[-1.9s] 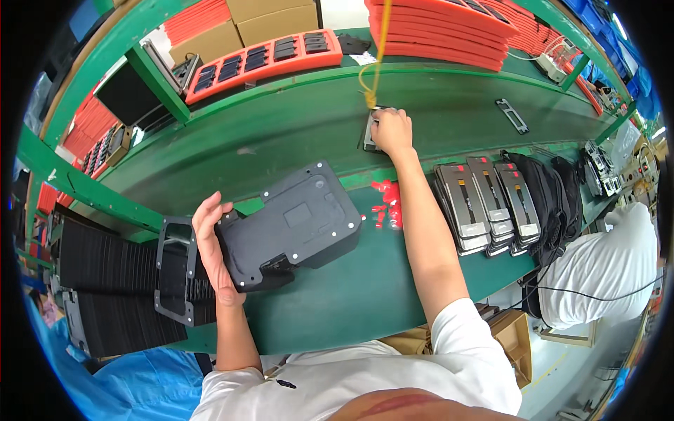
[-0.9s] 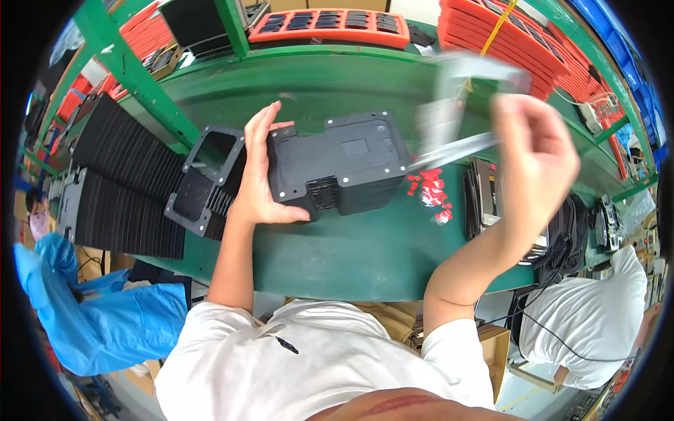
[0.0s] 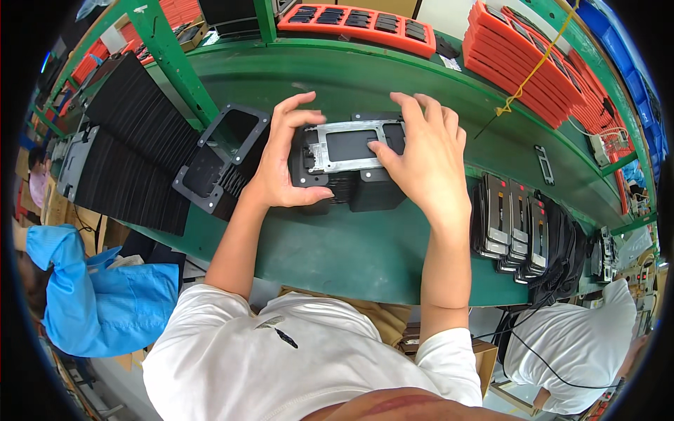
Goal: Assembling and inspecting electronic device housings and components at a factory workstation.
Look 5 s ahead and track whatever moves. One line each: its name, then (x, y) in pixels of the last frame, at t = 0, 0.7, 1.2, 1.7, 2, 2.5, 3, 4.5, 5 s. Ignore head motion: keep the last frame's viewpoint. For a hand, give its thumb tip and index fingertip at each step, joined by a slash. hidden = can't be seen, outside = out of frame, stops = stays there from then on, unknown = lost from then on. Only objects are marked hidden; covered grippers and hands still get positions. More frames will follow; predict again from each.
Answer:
silver phone midframe: (354, 146) (330, 146) (332, 142) (345, 136) stops
phone screen panel: (498, 212) (498, 212) (498, 212) (498, 212) (495, 201) (515, 196) (419, 264) (365, 195) (377, 131)
black fixture tray: (353, 151) (349, 153) (357, 151) (385, 157) stops
left hand: (329, 196)/(317, 114) (314, 182)/(306, 134) (308, 182)/(304, 135) (309, 201)/(310, 131) (313, 250)/(318, 176) (356, 244)/(369, 214) (397, 287)/(407, 223) (293, 207)/(365, 177) (360, 150)/(351, 89)
right hand: (387, 138)/(404, 110) (363, 143)/(379, 130) (354, 146)/(377, 116) (455, 133)/(472, 134) (475, 220)/(485, 220) (486, 229)/(503, 211) (423, 260)/(427, 241) (394, 238)/(365, 214) (450, 113)/(444, 121)

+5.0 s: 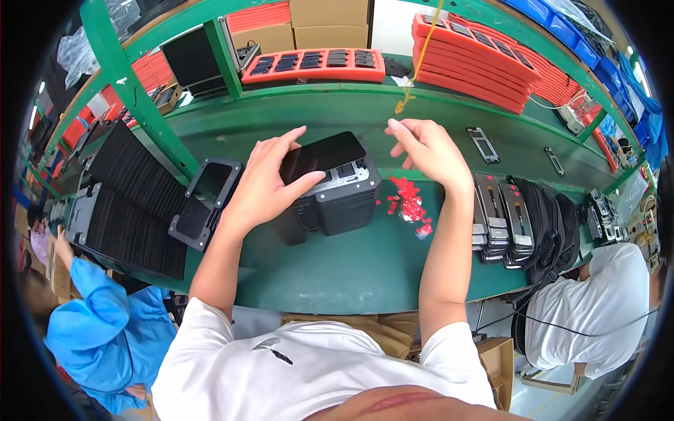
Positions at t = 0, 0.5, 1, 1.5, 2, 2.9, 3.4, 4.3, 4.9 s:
phone screen panel: (321, 157) (331, 156) (334, 153) (329, 163) (326, 165) (311, 167) (314, 169) (304, 173) (304, 170)
black fixture tray: (329, 178) (329, 178) (329, 178) (332, 169) (328, 169) (311, 172) (315, 175) (305, 178) (305, 176)
thin pick tool on yellow cord: (384, 120) (384, 120) (384, 120) (384, 120) (384, 120) (385, 180) (311, 193) (371, 177) (309, 210)
left hand: (316, 176)/(300, 127) (325, 174)/(311, 122) (328, 175)/(311, 126) (326, 186)/(316, 130) (316, 190)/(312, 136) (279, 202)/(285, 166) (279, 228)/(288, 167) (273, 223)/(272, 170) (278, 228)/(278, 173)
right hand: (389, 126)/(391, 135) (364, 135)/(368, 158) (369, 134)/(368, 152) (364, 156)/(372, 169) (358, 160)/(373, 170) (341, 166)/(337, 193) (301, 244)/(315, 240) (338, 176)/(364, 193) (302, 234)/(323, 237)

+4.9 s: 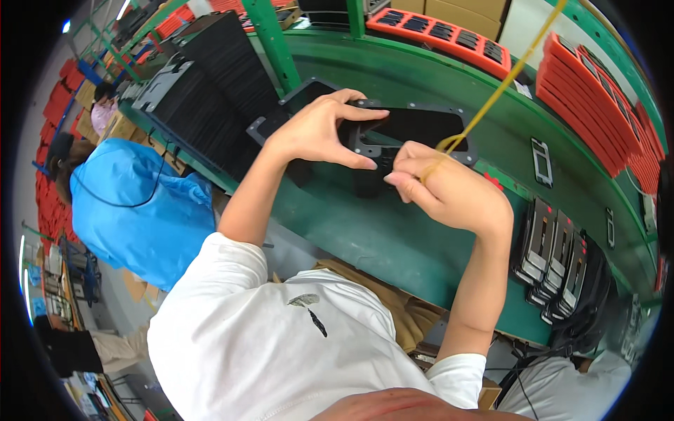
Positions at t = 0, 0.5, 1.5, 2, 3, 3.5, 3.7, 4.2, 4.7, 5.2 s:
silver phone midframe: (541, 162) (541, 162) (532, 154) (504, 148) (444, 142) (431, 135) (437, 135) stops
phone screen panel: (409, 126) (360, 95) (311, 95) stops
phone screen panel: (538, 238) (538, 238) (538, 238) (538, 238) (538, 238) (538, 238) (538, 238) (545, 229) (525, 187) (465, 163)
black fixture tray: (409, 132) (362, 100) (312, 96) stops
black fixture tray: hidden (401, 140) (450, 146) (447, 152) (440, 152) (444, 157) (444, 157) (447, 158) (449, 148) (449, 148)
stack of black fixture trays: (385, 171) (385, 171) (437, 167) (441, 174) (432, 182) (441, 184) (440, 183) (442, 183) (469, 195) (469, 195)
thin pick tool on yellow cord: (405, 163) (462, 149) (526, 135) stops
small red pull tab: hidden hidden hidden hidden hidden hidden hidden hidden (557, 166) (503, 135)
left hand: (363, 169)/(384, 117) (335, 132)/(341, 91) (405, 163)/(399, 94) (403, 182)/(409, 111) (410, 180)/(410, 103) (412, 189)/(423, 123) (417, 188)/(410, 104) (417, 190)/(411, 108) (414, 193)/(418, 106) (432, 163)/(467, 173)
right hand: (390, 183)/(406, 196) (441, 131)/(439, 158) (523, 161)/(528, 162) (509, 150)/(513, 147) (469, 158)/(482, 168) (480, 164)/(481, 175) (557, 202)/(558, 201) (552, 209)/(557, 201) (542, 163)/(545, 139) (500, 141)/(487, 103)

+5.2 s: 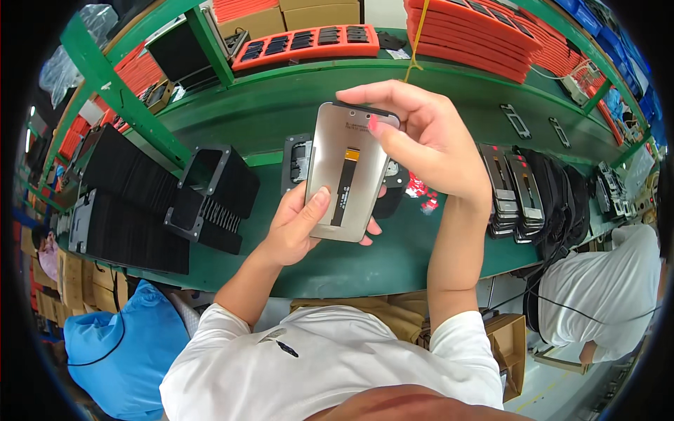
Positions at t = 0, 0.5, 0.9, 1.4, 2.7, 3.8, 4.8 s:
phone screen panel: (348, 172) (346, 216) (317, 182) (313, 137) (350, 151) (347, 152) (342, 155)
black fixture tray: (298, 163) (298, 163) (298, 163) hidden (350, 160) (348, 159) (341, 160)
thin pick tool on yellow cord: (408, 101) (408, 101) (408, 101) (408, 101) (408, 101) (401, 107) (337, 205)
small red pull tab: (373, 124) (429, 130) (402, 163) hidden hidden hidden hidden
left hand: (323, 185)/(364, 171) (318, 219)/(344, 214) (280, 186)/(327, 177) (248, 148)/(319, 119) (344, 176)/(347, 117) (300, 173)/(311, 142) (307, 207)/(320, 149)
right hand: (372, 131)/(344, 104) (434, 131)/(439, 130) (406, 162)/(412, 161) (352, 149)/(316, 121) (385, 151)/(408, 156) (399, 92)/(404, 102) (336, 239)/(345, 228)

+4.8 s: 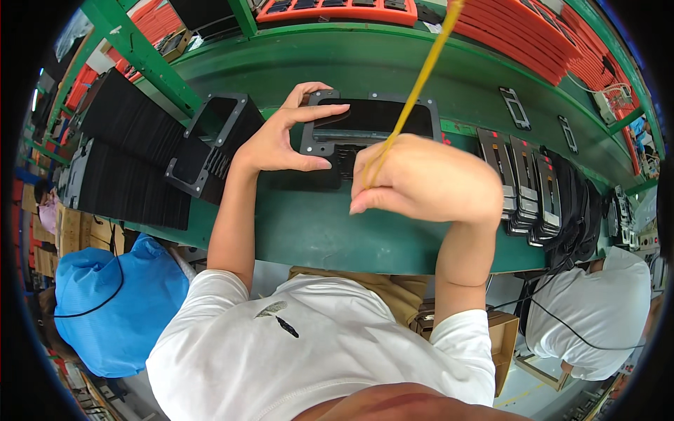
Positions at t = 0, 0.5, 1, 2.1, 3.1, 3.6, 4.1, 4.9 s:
phone screen panel: (371, 119) (347, 100) (193, 158) (195, 139) (187, 156) stops
black fixture tray: (370, 124) (346, 107) (195, 161) (196, 142) (187, 159) stops
stack of black fixture trays: (347, 163) (347, 163) (347, 163) (347, 163) (357, 146) (406, 151) stops
thin pick tool on yellow cord: (363, 174) (344, 137) (488, 78) (469, 82) (489, 74) stops
left hand: (324, 170)/(346, 110) (329, 135)/(334, 86) (205, 172)/(179, 142) (219, 147)/(191, 114) (309, 138)/(308, 122) (339, 294)/(315, 231) (344, 262)/(337, 208) (304, 150)/(309, 123)
right hand: (357, 212)/(366, 201) (351, 156)/(356, 153) (456, 66)/(458, 71) (453, 72)/(451, 77) (381, 88)/(379, 104) (379, 94)/(369, 105) (328, 160)/(341, 141) (470, 47)/(466, 55)

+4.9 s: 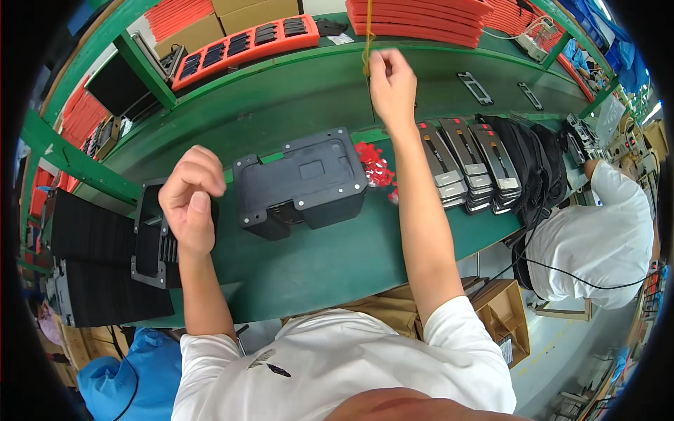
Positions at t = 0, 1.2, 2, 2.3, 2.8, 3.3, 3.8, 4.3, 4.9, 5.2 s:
silver phone midframe: hidden (329, 88) (288, 172) (298, 169) stops
phone screen panel: (438, 156) (438, 156) (438, 156) (438, 156) (448, 144) (332, 171) (321, 183) (163, 130) (242, 132) (277, 121)
stack of black fixture trays: (302, 186) (296, 184) (303, 206) stops
small red pull tab: (423, 126) (423, 126) (423, 126) (423, 126) (409, 123) (368, 114) (366, 154) (365, 167) hidden hidden
left hand: (235, 226)/(234, 196) (290, 229)/(229, 156) (278, 223)/(260, 182) (279, 223)/(261, 178) (259, 245)/(205, 189) (327, 214)/(353, 178) (302, 224)/(324, 196) (134, 179)/(190, 118) (170, 173)/(251, 126) (232, 174)/(261, 125)
right hand: (371, 54)/(370, 63) (350, 92)/(357, 92) (339, 163)/(355, 163) (436, 117)/(440, 115) (447, 108)/(448, 101) (364, 115)/(332, 90) (371, 105)/(375, 99) (368, 160)/(372, 156) (299, 208)/(247, 162) (356, 185)/(324, 171)

